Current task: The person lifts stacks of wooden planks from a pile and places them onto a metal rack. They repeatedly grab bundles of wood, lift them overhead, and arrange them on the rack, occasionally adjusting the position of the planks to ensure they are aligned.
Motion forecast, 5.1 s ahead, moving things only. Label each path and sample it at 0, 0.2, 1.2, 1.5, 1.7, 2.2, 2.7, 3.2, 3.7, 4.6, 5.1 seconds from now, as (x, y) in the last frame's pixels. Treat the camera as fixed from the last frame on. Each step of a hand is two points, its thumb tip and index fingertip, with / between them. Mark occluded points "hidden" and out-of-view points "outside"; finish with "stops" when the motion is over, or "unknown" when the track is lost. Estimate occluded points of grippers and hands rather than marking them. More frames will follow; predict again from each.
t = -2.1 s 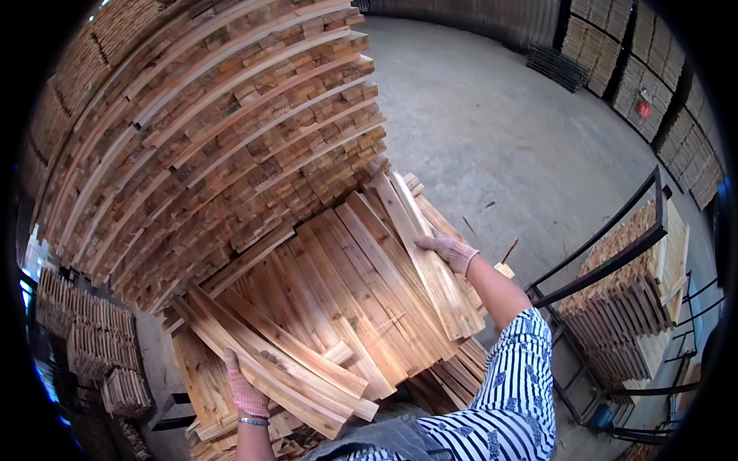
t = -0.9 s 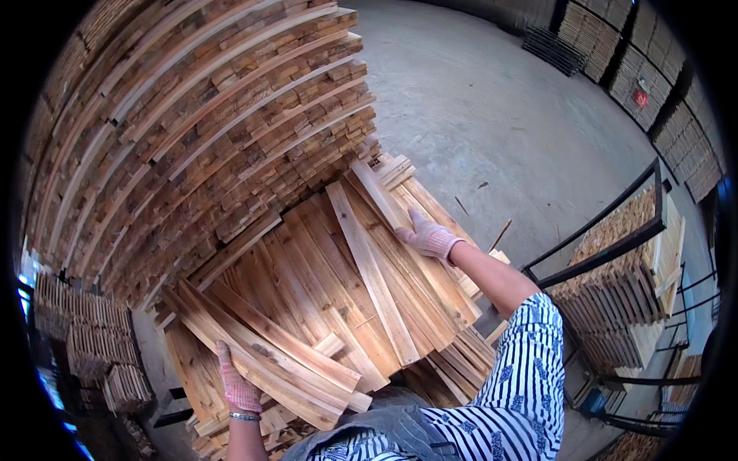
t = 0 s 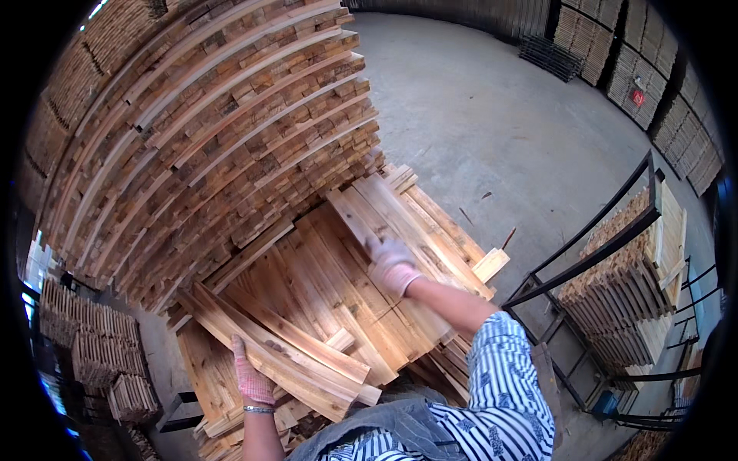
pale knotted wooden plank: (383, 260) (430, 223) hidden hidden hidden hidden hidden hidden hidden hidden hidden
broad golden wooden plank: (261, 360) (261, 360) (317, 317) (359, 316) (351, 327) (350, 283) (457, 215) (449, 208) (436, 207) (410, 253) hidden
tan wooden plank: (283, 352) (283, 352) (363, 289) (401, 285) (408, 294) (401, 290) (394, 286) (394, 286) (394, 286) hidden hidden
long pale wooden strip: hidden hidden (278, 351) (278, 351) (278, 351) (278, 351) (278, 351) (276, 347) (274, 349) (239, 387) (259, 394)
reddish wooden strips: (294, 335) (294, 335) (294, 335) (294, 335) (294, 335) (294, 335) (294, 335) (294, 335) (294, 335) (306, 319) (233, 230)
left hand: (232, 337)/(255, 337) (234, 338)/(254, 336) (320, 287)/(332, 276) (350, 274)/(357, 280) (339, 287)/(346, 290) (324, 281)/(357, 275) (278, 325)/(252, 306) (295, 362)/(263, 347) (301, 357)/(266, 348) (234, 371)/(231, 367) (242, 376)/(239, 373)
right hand: (379, 256)/(376, 242) (421, 219)/(415, 208) (368, 320)/(357, 299) (394, 297)/(398, 279) (405, 307)/(411, 279) (365, 318)/(377, 267) (454, 230)/(460, 198) (447, 220)/(457, 200) (433, 217)/(444, 198) (294, 330)/(283, 294) (245, 265)/(243, 207)

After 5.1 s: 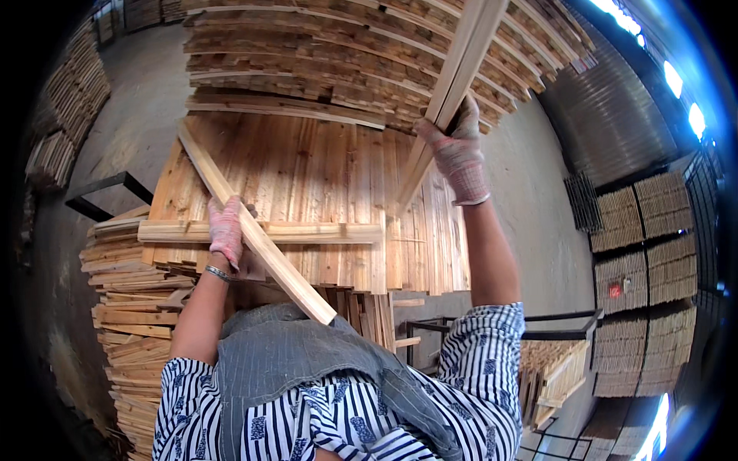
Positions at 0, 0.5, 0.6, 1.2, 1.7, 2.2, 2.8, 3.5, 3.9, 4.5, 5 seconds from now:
long pale wooden strip: (246, 225) (240, 233) (241, 235) (217, 226) (277, 223) (389, 150) (280, 155) (175, 365) (175, 385) (148, 338) (103, 354)
reddish wooden strips: (447, 98) (437, 143) (374, 197) (405, 261) stops
pale wooden spacer strips: (263, 233) (263, 233) (263, 233) (263, 233) (263, 233) (240, 224) (241, 223) (216, 233) stops
small bunch of wooden strips: hidden hidden hidden hidden hidden hidden hidden hidden hidden (150, 324) (112, 343)
left hand: (236, 197)/(228, 193) (224, 196)/(221, 197) (222, 195)/(233, 198) (202, 189)/(213, 191) (239, 185)/(266, 186) (312, 250)/(315, 215) (321, 238)/(321, 207) (176, 355)/(178, 353) (182, 377)/(187, 374) (157, 332)/(166, 329) (126, 342)/(131, 335)
right hand: (417, 120)/(446, 93) (425, 193)/(436, 172) (430, 250)/(430, 228) (430, 269)/(423, 258) (421, 265)/(423, 225) (400, 226)/(411, 183) (350, 246)/(339, 199) (194, 305)/(200, 299) (200, 291)/(202, 274) (188, 338)/(188, 324) (163, 350)/(151, 329)

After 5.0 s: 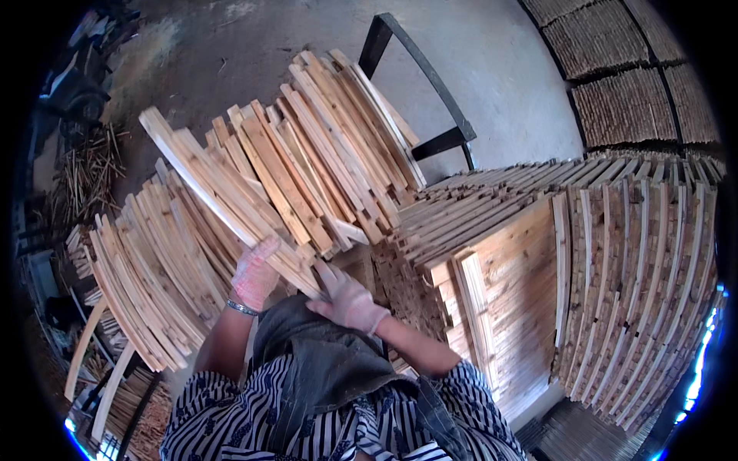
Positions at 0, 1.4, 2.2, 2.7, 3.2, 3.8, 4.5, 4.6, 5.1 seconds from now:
long pale wooden strip: (228, 216) (578, 346) (554, 336) (571, 347) (589, 362) (605, 343) (534, 343) (536, 347) (535, 340)
pale wooden spacer strips: (477, 320) (477, 320) (477, 320) (477, 320) (477, 320) (483, 346) (475, 346) (477, 348) (488, 367)
small bunch of wooden strips: (248, 207) (579, 341) (558, 334) (574, 343) (590, 356) (608, 345) (535, 355) (537, 358) (538, 349)
left hand: (274, 241)/(284, 235) (329, 228)/(288, 218) (305, 213)/(264, 212) (315, 235)/(290, 228) (312, 237)/(306, 233) (455, 348)/(489, 329) (445, 325)/(472, 318) (446, 326)/(474, 315) (516, 289)/(522, 263)
right hand: (312, 303)/(318, 265) (606, 351)/(603, 338) (607, 356)/(603, 348) (604, 354)/(599, 343) (598, 360)/(602, 355) (589, 349)/(606, 341) (530, 356)/(539, 347) (535, 356)/(541, 347) (541, 347)/(543, 340)

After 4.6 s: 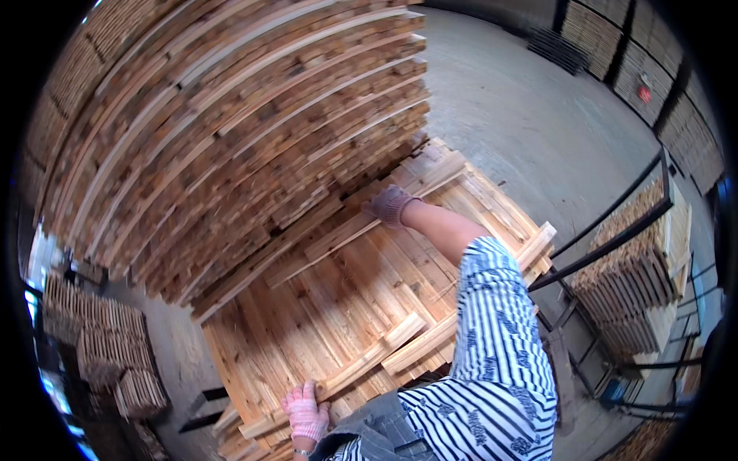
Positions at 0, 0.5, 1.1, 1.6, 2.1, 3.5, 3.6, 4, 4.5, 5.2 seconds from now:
long pale wooden strip: (369, 221) (371, 207) (354, 215) (359, 218) (368, 211) hidden hidden hidden hidden hidden
pale wooden spacer strips: (337, 380) (296, 413) stops
brown wooden spacer strips: (265, 258) (265, 258) (274, 267) (283, 269) (270, 281) hidden hidden hidden hidden hidden
left hand: (328, 406)/(311, 382) (271, 350)/(256, 339) (260, 287)/(251, 265) (264, 286)/(265, 270) (256, 304)/(249, 282) outside outside outside outside outside
right hand: (383, 216)/(370, 208) (378, 195)/(373, 193) (390, 191)/(378, 189) (401, 202)/(388, 193) (381, 209)/(373, 206) (361, 457)/(356, 448) (368, 455)/(363, 445) (351, 446)/(362, 438) (350, 455)/(363, 448) outside

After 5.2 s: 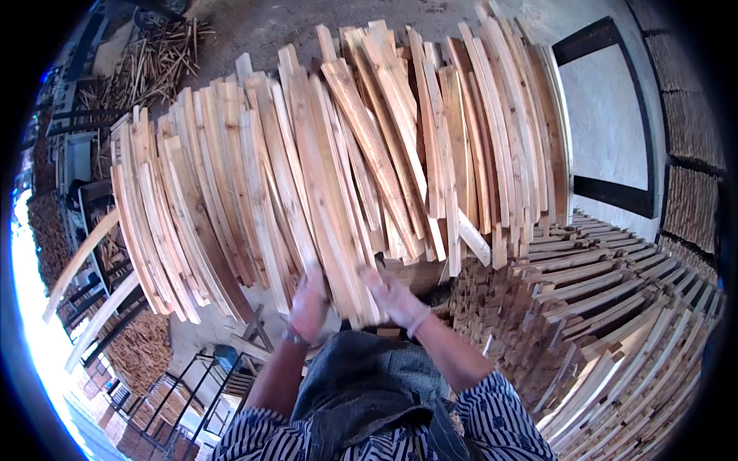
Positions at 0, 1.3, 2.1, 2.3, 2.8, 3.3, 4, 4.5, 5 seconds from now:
light wooden plank: (288, 196) (257, 389) (607, 441) (588, 421) (607, 378) (607, 381) (621, 356) (628, 336) (625, 340)
yellowish wooden plank: (306, 196) (299, 353) (601, 438) (575, 420) (593, 381) (591, 387) (591, 394) (609, 348) (610, 350)
golden wooden plank: hidden (348, 334) (597, 444) (577, 426) (572, 428) stops
pinkish wooden plank: hidden hidden hidden (585, 406) (580, 392) (577, 404) (565, 435) (565, 434) (577, 416)
tan wooden plank: (329, 196) (400, 296) (586, 445) (562, 435) (554, 450) stops
reddish wooden plank: (346, 196) (442, 285) (586, 450) (561, 439) (552, 454) outside stops
dark brown wooden strip: hidden hidden hidden hidden (551, 460) outside stops
left hand: (332, 286)/(322, 268) (307, 379)/(292, 333) (609, 437)/(613, 416) (593, 422)/(597, 385) (618, 382)/(613, 348) (609, 378)/(639, 348) (622, 356)/(637, 318) (629, 341)/(637, 312) (627, 341)/(636, 310)
right hand: (367, 276)/(364, 271) outside/(479, 330) (589, 447)/(596, 422) (578, 435)/(575, 416) (562, 456)/(564, 436) (579, 426)/(597, 418) (598, 385)/(600, 384) (590, 420)/(589, 423) (573, 414)/(576, 419)

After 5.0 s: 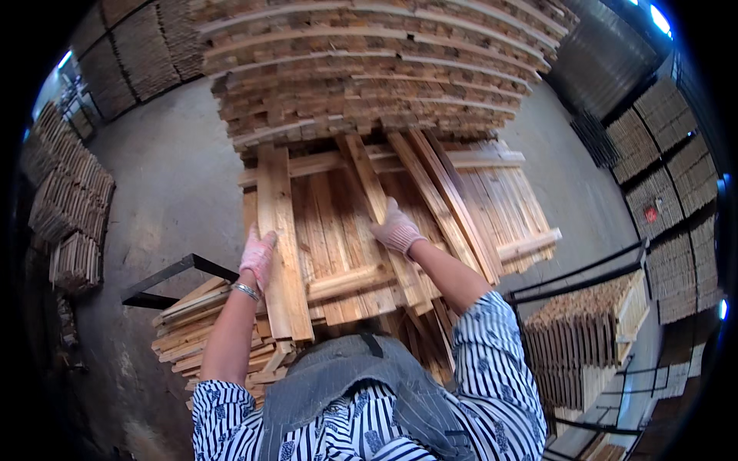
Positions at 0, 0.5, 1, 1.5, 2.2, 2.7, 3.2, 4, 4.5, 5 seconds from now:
light wooden plank: (270, 242) (262, 247) (246, 249) (243, 251) (245, 244) stops
yellowish wooden plank: (288, 244) (279, 246) (263, 244) (259, 248) (263, 242) stops
golden wooden plank: (386, 225) (299, 244) (283, 244) (279, 250) (282, 244) stops
tan wooden plank: (441, 213) (441, 213) (441, 213) (441, 213) (433, 207) (407, 212) (304, 246) (302, 240) stops
reddish wooden plank: (459, 207) (459, 207) (459, 207) (459, 207) (459, 207) (459, 207) (459, 207) (331, 243) (318, 237) (318, 237)
dark brown wooden strip: (470, 205) (470, 205) (470, 205) (470, 205) (470, 205) (470, 205) (470, 205) (470, 205) (461, 193) (325, 227)
left hand: (273, 232)/(258, 222) (273, 235)/(258, 225) (256, 240)/(244, 227) (251, 235)/(240, 230) (287, 263)/(261, 234) (288, 262)/(262, 234) (281, 257)/(264, 233) stops
right hand: (373, 226)/(394, 197) (294, 230)/(314, 213) (276, 233)/(296, 215) (274, 230)/(291, 212) (431, 206)/(434, 181) (400, 208)/(411, 184) (294, 242)/(299, 229) (326, 224)/(334, 213) (460, 218)/(474, 197) (328, 247)/(333, 234)

